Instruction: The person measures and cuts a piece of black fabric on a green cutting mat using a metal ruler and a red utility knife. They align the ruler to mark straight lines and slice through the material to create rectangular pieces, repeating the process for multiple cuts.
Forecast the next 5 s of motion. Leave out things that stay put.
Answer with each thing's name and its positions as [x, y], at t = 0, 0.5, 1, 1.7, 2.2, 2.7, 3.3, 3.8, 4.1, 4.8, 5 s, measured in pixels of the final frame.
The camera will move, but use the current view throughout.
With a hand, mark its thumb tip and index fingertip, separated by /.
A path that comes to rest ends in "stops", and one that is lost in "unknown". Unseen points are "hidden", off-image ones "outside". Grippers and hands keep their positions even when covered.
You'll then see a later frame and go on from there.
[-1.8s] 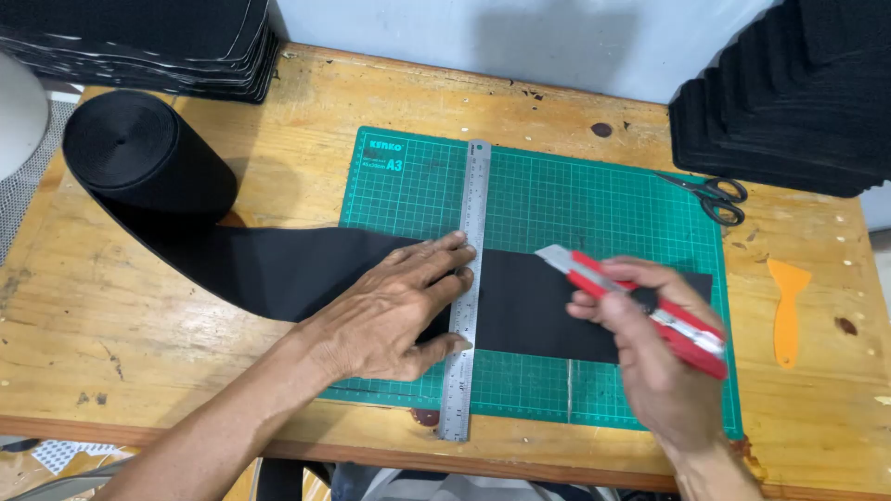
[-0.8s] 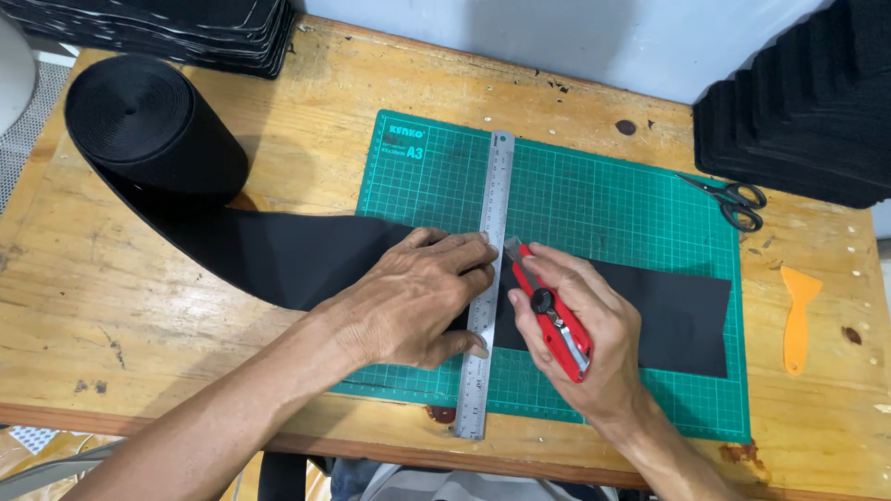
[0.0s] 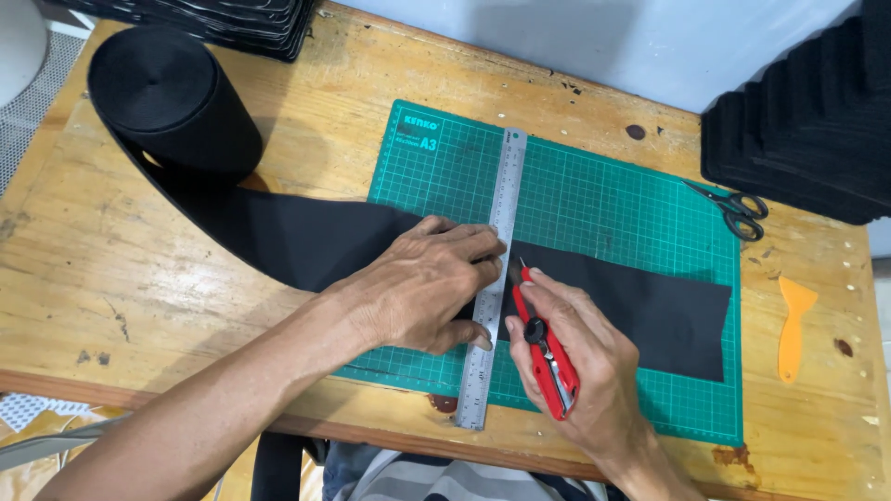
red utility knife: [543, 344] [538, 377] [537, 400] [529, 427] [563, 304] [541, 312] [560, 303] [544, 327] [537, 385] [560, 410] [585, 315]
right hand: [509, 325]/[521, 289] [501, 358]/[515, 315] [500, 378]/[510, 337] [501, 414]/[503, 365] [525, 295]/[539, 252] [510, 301]/[521, 263] [525, 291]/[535, 254] [509, 312]/[518, 275] [503, 370]/[511, 319] [529, 405]/[531, 346] [544, 304]/[558, 254]

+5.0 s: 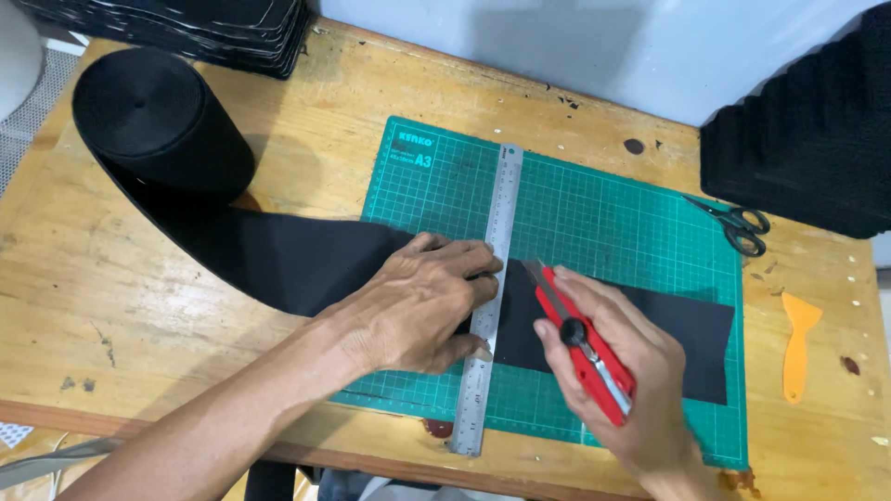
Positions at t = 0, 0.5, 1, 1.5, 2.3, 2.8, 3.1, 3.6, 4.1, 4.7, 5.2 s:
metal ruler: [490, 298] [490, 297] [490, 297] [490, 295] [491, 296] [494, 270] [473, 215] [477, 197] [474, 206] [466, 206] [452, 188]
red utility knife: [581, 342] [544, 339] [559, 325] [546, 407] [744, 387] [761, 392] [751, 388] [743, 388] [742, 388] [799, 405] [774, 395]
rectangular black fabric piece: [624, 330] [624, 330] [624, 330] [624, 330] [612, 337] [647, 317] [629, 314] [625, 311] [623, 311] [681, 304] [670, 288]
roll of black fabric: [164, 132] [164, 132] [164, 132] [164, 132] [164, 132] [175, 139] [170, 141] [191, 139] [178, 140] [181, 142] [185, 145]
left hand: [476, 355]/[483, 297] [475, 357]/[487, 296] [474, 357]/[482, 301] [475, 354]/[485, 293] [483, 350]/[497, 284] [493, 324]/[502, 258] [474, 261]/[478, 199] [552, 311]/[523, 255] [457, 222]/[458, 200] [471, 237]/[469, 192] [440, 200]/[437, 172]
right hand: [539, 330]/[553, 278] [511, 328]/[516, 285] [520, 310]/[531, 269] [505, 391]/[515, 340] [708, 337]/[743, 350] [757, 362]/[770, 354] [728, 349]/[750, 352] [724, 347]/[739, 351] [727, 352]/[738, 353] [784, 370]/[811, 368] [738, 355]/[774, 356]

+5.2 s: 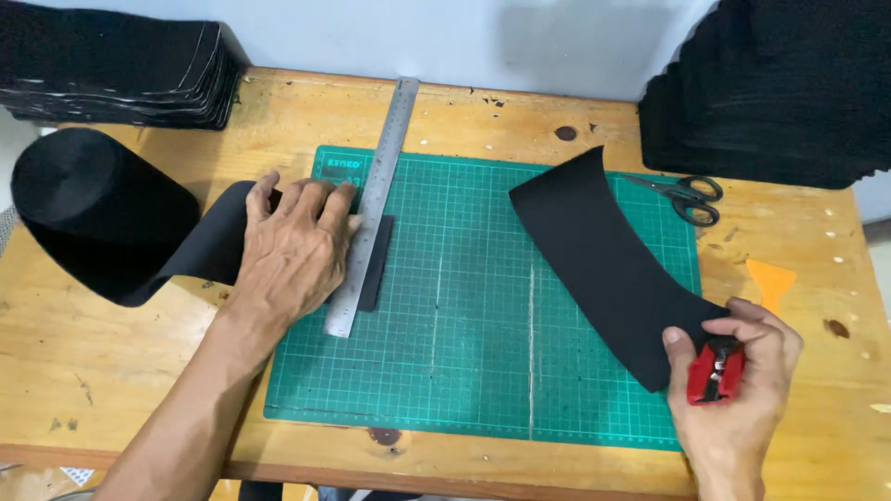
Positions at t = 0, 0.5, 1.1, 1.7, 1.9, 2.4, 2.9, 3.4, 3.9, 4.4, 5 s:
metal ruler: [373, 205] [371, 211] [371, 211] [435, 210] [402, 223] [360, 224] stops
red utility knife: [716, 370] [705, 384] [702, 386] [716, 387] [821, 400] [731, 403] [785, 375] [713, 291] [724, 266] stops
rectangular black fabric piece: [610, 271] [600, 274] [601, 269] [604, 271] [663, 285] [597, 268] [576, 272] [541, 270] [534, 251] [517, 237] [514, 251]
roll of black fabric: [106, 206] [98, 212] [76, 199] [108, 201] stops
left hand: [354, 218]/[347, 192] [270, 304]/[290, 241] [247, 217]/[254, 160] [464, 303]/[467, 230] [427, 319]/[425, 238] [476, 242]/[447, 180] [474, 202]/[483, 179] [429, 266]/[471, 205] [423, 255]/[446, 223] [403, 237]/[405, 206] [400, 239]/[414, 206]
right hand: [679, 332]/[712, 329] [661, 339]/[685, 328] [659, 339]/[681, 325] [674, 339]/[691, 326] [749, 342]/[786, 342] [645, 344]/[678, 336] [687, 333]/[705, 317] [732, 309]/[676, 254] [636, 283]/[663, 254] [632, 272]/[648, 256] [623, 281]/[629, 269]

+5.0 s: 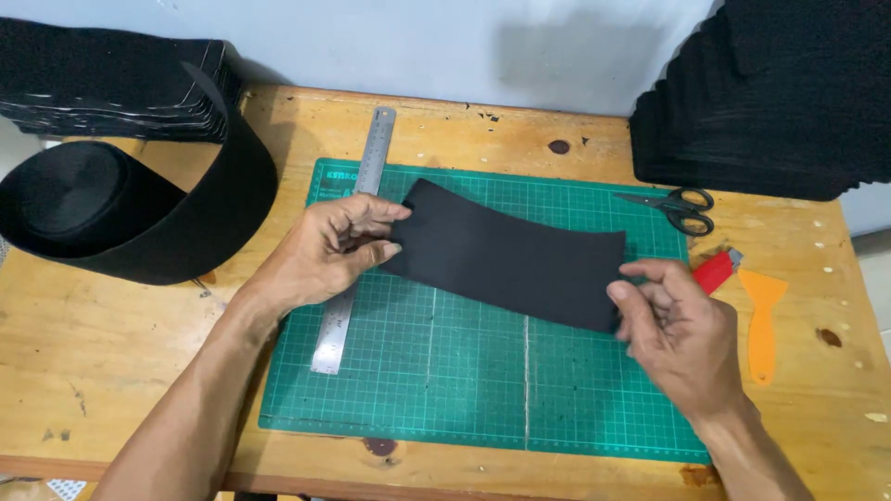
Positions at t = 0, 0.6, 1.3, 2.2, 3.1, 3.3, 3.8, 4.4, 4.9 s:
rectangular black fabric piece: [508, 262] [503, 261] [510, 267] [483, 267] [484, 281] [491, 282] [506, 283] stops
left hand: [396, 250]/[410, 217] [391, 226]/[401, 198] [402, 272]/[422, 221] [441, 267]/[446, 242] [428, 259]/[449, 246] [429, 277]/[457, 260] [422, 260]/[430, 233] [425, 270]/[437, 243] [421, 249]/[432, 224]
right hand: [615, 291]/[620, 279] [633, 289]/[653, 264] [624, 296]/[621, 274] [585, 237]/[578, 208] [554, 272]/[556, 251] [549, 278]/[556, 248] [577, 265]/[595, 230] [566, 295]/[572, 247] [556, 235]/[551, 222]

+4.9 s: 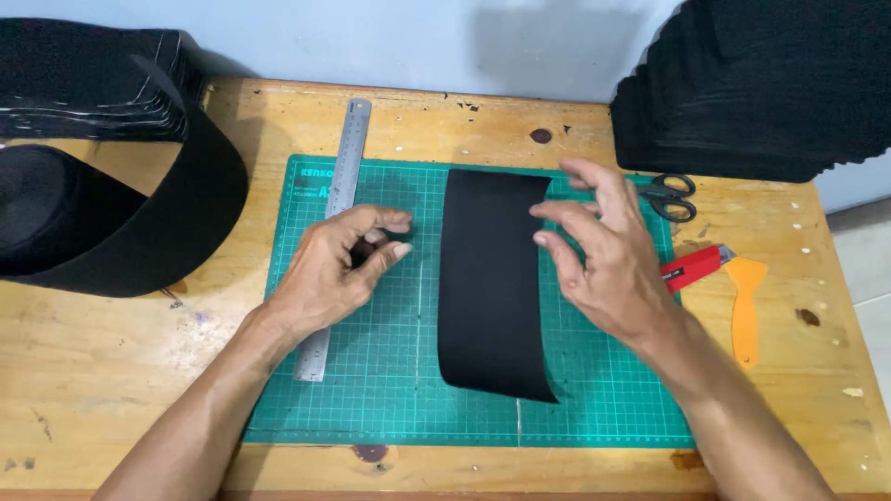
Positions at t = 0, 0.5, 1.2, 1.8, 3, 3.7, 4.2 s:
metal ruler: [337, 234] [337, 234] [338, 235] [337, 239] [369, 219] [395, 255] [373, 279]
rectangular black fabric piece: [491, 281] [483, 289] [476, 296] [486, 277] [490, 268] stops
left hand: [403, 247]/[414, 220] [354, 231]/[331, 207] [356, 243]/[332, 208] [354, 244]/[314, 194] [372, 212]/[354, 191] [434, 307]/[433, 268] [436, 305]/[438, 279]
right hand: [542, 227]/[536, 214] [555, 306]/[564, 285] [529, 358]/[539, 346] [545, 336]/[561, 334] [531, 355]/[536, 349] [528, 368]/[533, 344] [529, 365]/[533, 333]

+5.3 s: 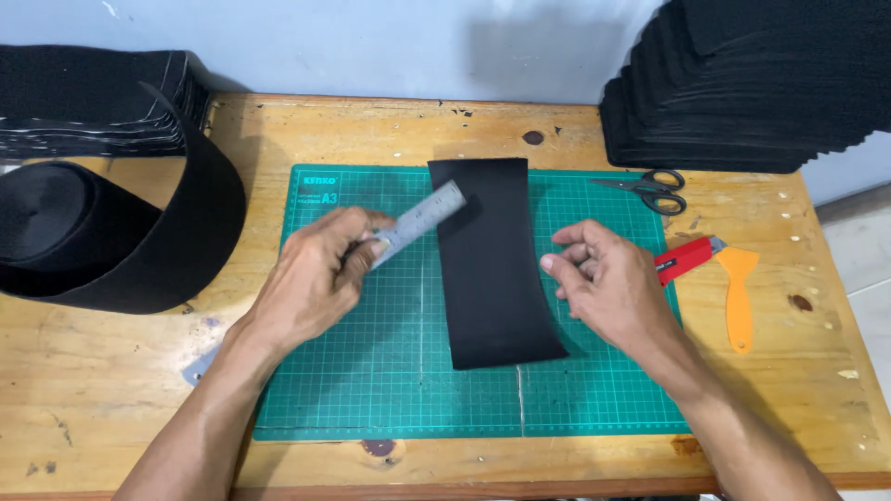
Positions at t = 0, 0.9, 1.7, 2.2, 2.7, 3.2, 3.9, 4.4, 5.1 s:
metal ruler: [327, 284] [383, 317] [394, 312] [385, 315] [407, 352] [414, 360] [423, 361] [424, 362] [433, 364]
rectangular black fabric piece: [490, 264] [517, 236] [526, 232] [526, 232] [530, 257] stops
left hand: [379, 247]/[383, 247] [440, 302]/[460, 297] [435, 298]/[483, 264] [448, 315]/[495, 284] [472, 346]/[516, 326] [485, 368]/[502, 327] [479, 369]/[495, 329] [470, 379]/[482, 331] [478, 375]/[496, 334]
right hand: [551, 263]/[553, 244] [554, 208]/[567, 181] [594, 369]/[604, 348] [627, 401]/[662, 344] [570, 361]/[570, 350] [570, 361]/[576, 337] [583, 356]/[582, 338] [584, 358]/[581, 337] [591, 357]/[583, 336]

